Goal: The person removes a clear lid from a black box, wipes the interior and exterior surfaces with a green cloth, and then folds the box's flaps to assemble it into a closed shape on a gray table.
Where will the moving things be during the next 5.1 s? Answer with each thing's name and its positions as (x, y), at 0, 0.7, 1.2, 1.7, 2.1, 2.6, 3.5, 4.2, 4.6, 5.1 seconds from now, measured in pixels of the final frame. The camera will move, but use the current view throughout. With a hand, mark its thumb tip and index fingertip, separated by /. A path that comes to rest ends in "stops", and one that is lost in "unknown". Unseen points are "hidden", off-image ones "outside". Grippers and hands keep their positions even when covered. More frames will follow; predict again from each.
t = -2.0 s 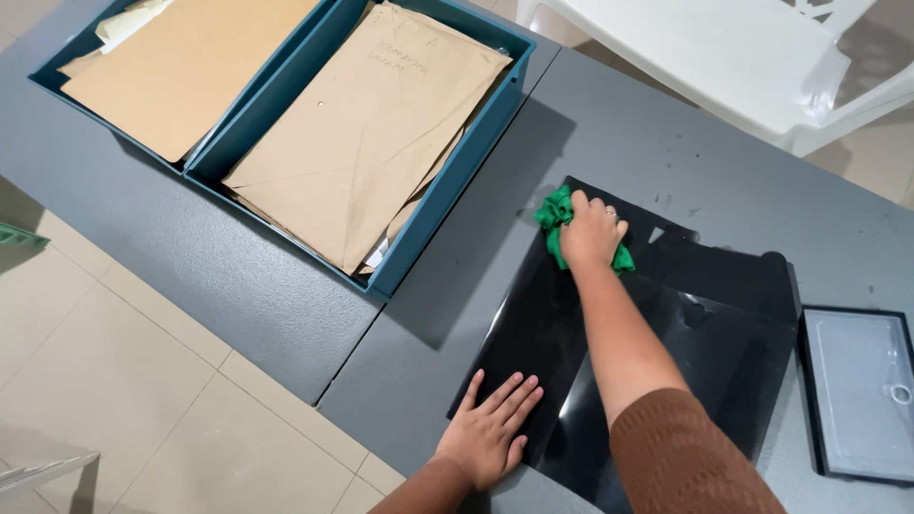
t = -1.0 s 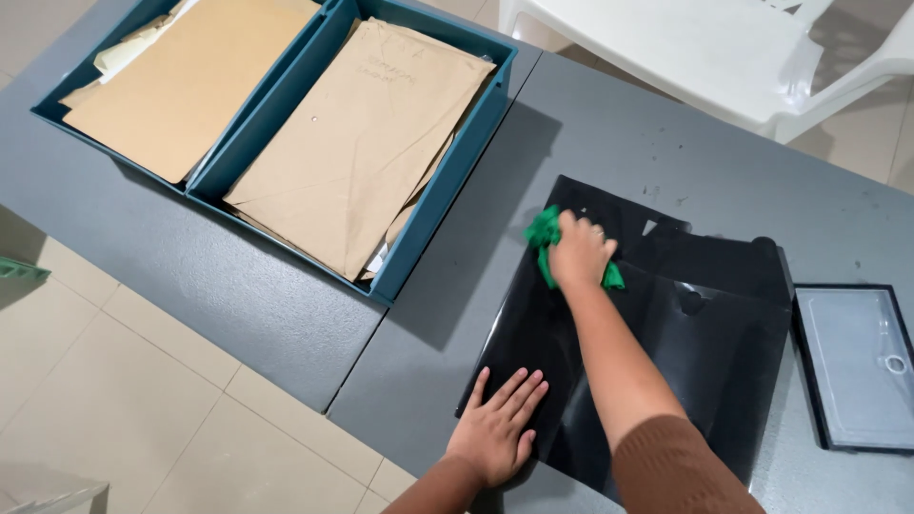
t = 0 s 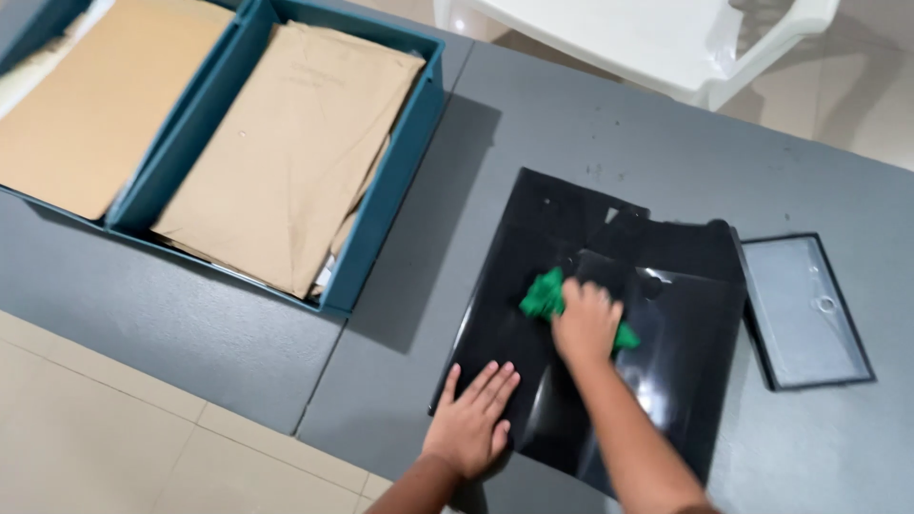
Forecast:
black plastic folding box: (597, 331) (584, 325) (571, 375) (509, 325) (510, 330) (507, 327) stops
green cloth: (568, 306) (643, 343) (613, 458) (564, 392) (626, 325) (531, 330) (555, 326) (560, 363) (583, 312) (594, 333)
left hand: (505, 427)/(514, 377) (502, 417)/(512, 369) (498, 416)/(501, 370) (525, 433)/(523, 375) (538, 456)/(529, 380) (539, 454)/(524, 378) (537, 453)/(524, 376) (537, 452)/(522, 377) stops
right hand: (557, 314)/(568, 288) (630, 341)/(653, 324) (597, 459)/(618, 438) (552, 399)/(568, 380) (617, 322)/(632, 309) (530, 333)/(530, 317) (545, 332)/(553, 312) (547, 371)/(557, 353) (572, 312)/(583, 291) (580, 342)/(593, 317)

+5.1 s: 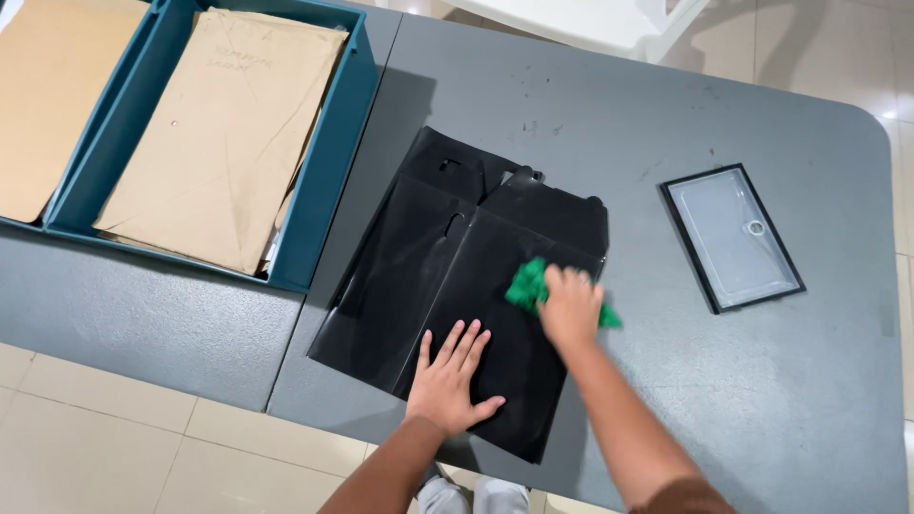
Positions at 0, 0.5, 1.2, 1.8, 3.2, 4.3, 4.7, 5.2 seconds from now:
black plastic folding box: (464, 288) (458, 273) (496, 244) (532, 256) (510, 315) (517, 297) (509, 291) (502, 284)
green cloth: (551, 291) (509, 362) (543, 307) (540, 384) (601, 391) (504, 375) (513, 393) (505, 383)
left hand: (501, 400)/(484, 332) (494, 392)/(480, 323) (446, 354)/(435, 314) (459, 351)/(415, 308) (473, 442)/(485, 404) (438, 339)/(415, 298) (447, 344)/(411, 301) (459, 380)/(441, 339)
right hand: (540, 301)/(550, 276) (501, 374)/(504, 355) (532, 315)/(543, 289) (533, 392)/(539, 367) (597, 381)/(603, 355) (495, 367)/(501, 352) (503, 385)/(510, 366) (498, 372)/(504, 356)

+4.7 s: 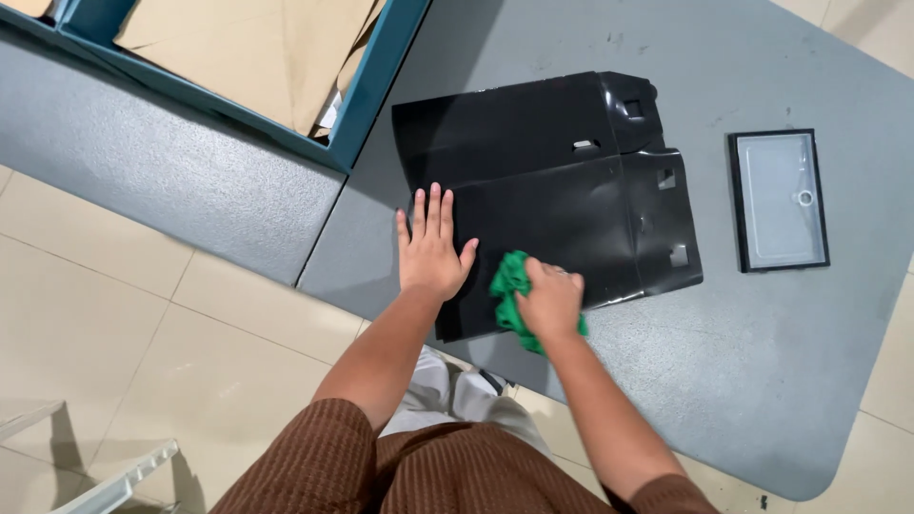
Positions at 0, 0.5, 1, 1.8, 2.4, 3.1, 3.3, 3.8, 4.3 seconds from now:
green cloth: (524, 301) (517, 294) (519, 297) (516, 295) (517, 295) (514, 294) (524, 303) (501, 280) (532, 266)
left hand: (473, 240)/(444, 190) (477, 278)/(468, 235) (479, 282)/(469, 237) (480, 283)/(469, 238) (482, 283)/(471, 238) (481, 283)/(469, 238) (481, 283)/(469, 238) (480, 293)/(464, 242) (471, 258)/(466, 218)
right hand: (515, 292)/(527, 275) (513, 280)/(523, 265) (511, 271)/(517, 257) (502, 268)/(513, 259) (504, 271)/(513, 257) (500, 266)/(508, 253) (513, 277)/(523, 263) (485, 261)/(493, 243) (513, 265)/(525, 235)

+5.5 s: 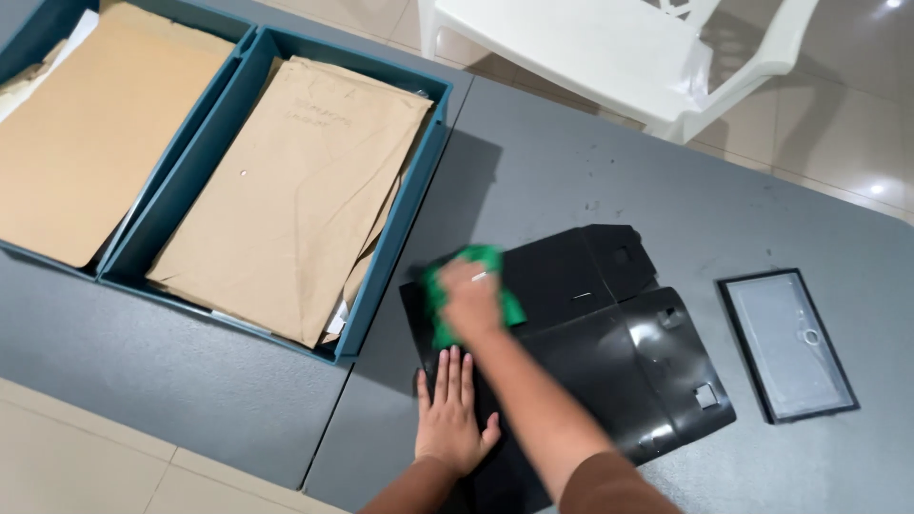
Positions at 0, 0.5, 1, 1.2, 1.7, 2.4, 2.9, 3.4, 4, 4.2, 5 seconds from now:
black plastic folding box: (564, 364) (561, 374) (536, 361) (541, 364) (541, 381) (568, 393) (574, 386) (560, 361) (614, 322) (616, 334) outside
green cloth: (471, 293) (616, 300) (712, 427) (642, 457) (784, 507) outside stops
left hand: (495, 416)/(462, 355) (495, 420)/(464, 358) (489, 410)/(462, 351) (482, 405)/(456, 351) (498, 448)/(454, 406) (438, 410)/(394, 406) (506, 413)/(475, 360) (444, 387)/(463, 367) (423, 346)/(412, 312) (446, 364)/(412, 249) outside
right hand: (451, 294)/(452, 271) (593, 302)/(604, 269) (663, 419)/(691, 381) (604, 460)/(596, 410) (713, 477)/(720, 429) (625, 461)/(634, 421) (575, 454)/(593, 409) (682, 420)/(695, 403) (730, 430)/(773, 407) (738, 445)/(779, 417) outside

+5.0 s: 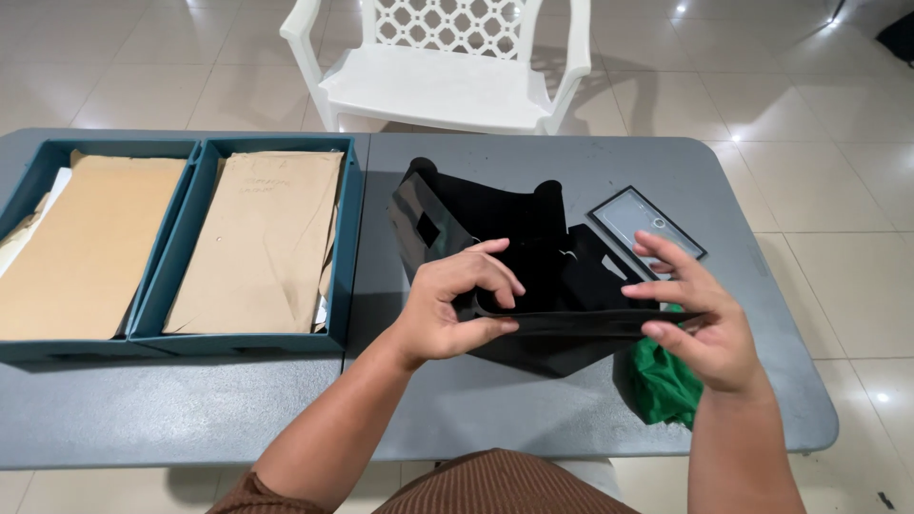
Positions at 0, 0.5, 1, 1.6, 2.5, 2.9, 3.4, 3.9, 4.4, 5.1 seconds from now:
black plastic folding box: (528, 278) (531, 294) (535, 295) (565, 293) (575, 286) (589, 287) (571, 303) (579, 300) (583, 303) (577, 292)
left hand: (513, 321)/(501, 309) (425, 227)/(377, 183) (452, 219)/(428, 155) (435, 228)/(427, 173) (465, 218)/(479, 188) (488, 243)/(500, 186) (510, 254)/(497, 190) (518, 247)/(506, 194) (544, 241)/(501, 179) (514, 221)/(461, 171)
right hand: (648, 328)/(637, 293) (638, 322)/(650, 313) (594, 332)/(615, 276) (653, 283)/(699, 247) (630, 279)/(683, 249) (636, 283)/(690, 235) (612, 304)/(594, 295) (564, 312)/(569, 255) (562, 315)/(577, 256) (552, 308)/(564, 237)

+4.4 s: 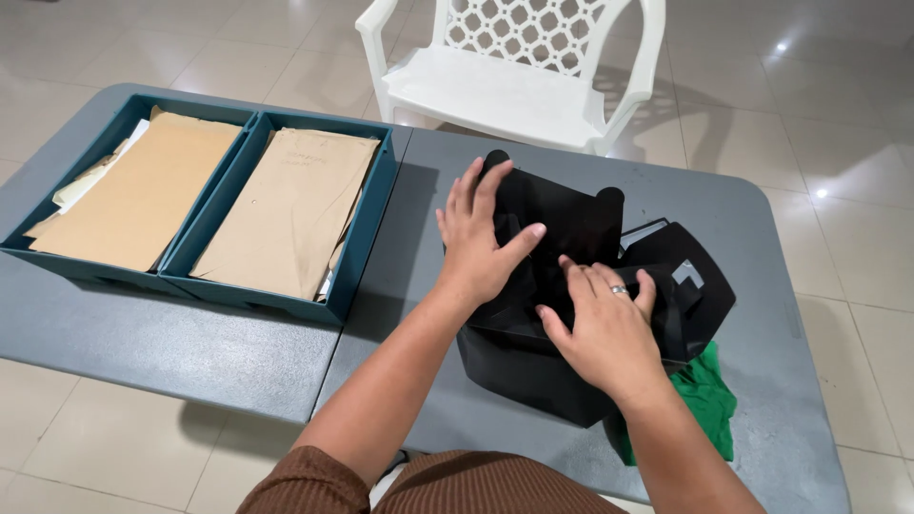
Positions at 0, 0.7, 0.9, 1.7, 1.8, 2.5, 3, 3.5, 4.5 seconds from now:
black plastic folding box: (568, 303) (565, 292) (567, 288) (548, 285) (544, 284) (538, 282) (531, 294) (511, 259) (555, 291)
left hand: (540, 237)/(510, 170) (516, 213)/(473, 158) (528, 238)/(465, 153) (553, 283)/(528, 248) (537, 270)/(514, 241) (457, 248)/(445, 160) (472, 215)/(470, 192) (463, 241)/(455, 230) (482, 230)/(483, 186)
right hand: (546, 312)/(572, 258) (539, 303)/(563, 238) (539, 303)/(557, 240) (543, 301)/(568, 254) (538, 296)/(570, 254) (551, 273)/(582, 259) (582, 272)/(583, 277) (595, 253)/(618, 219) (626, 315)/(640, 314)

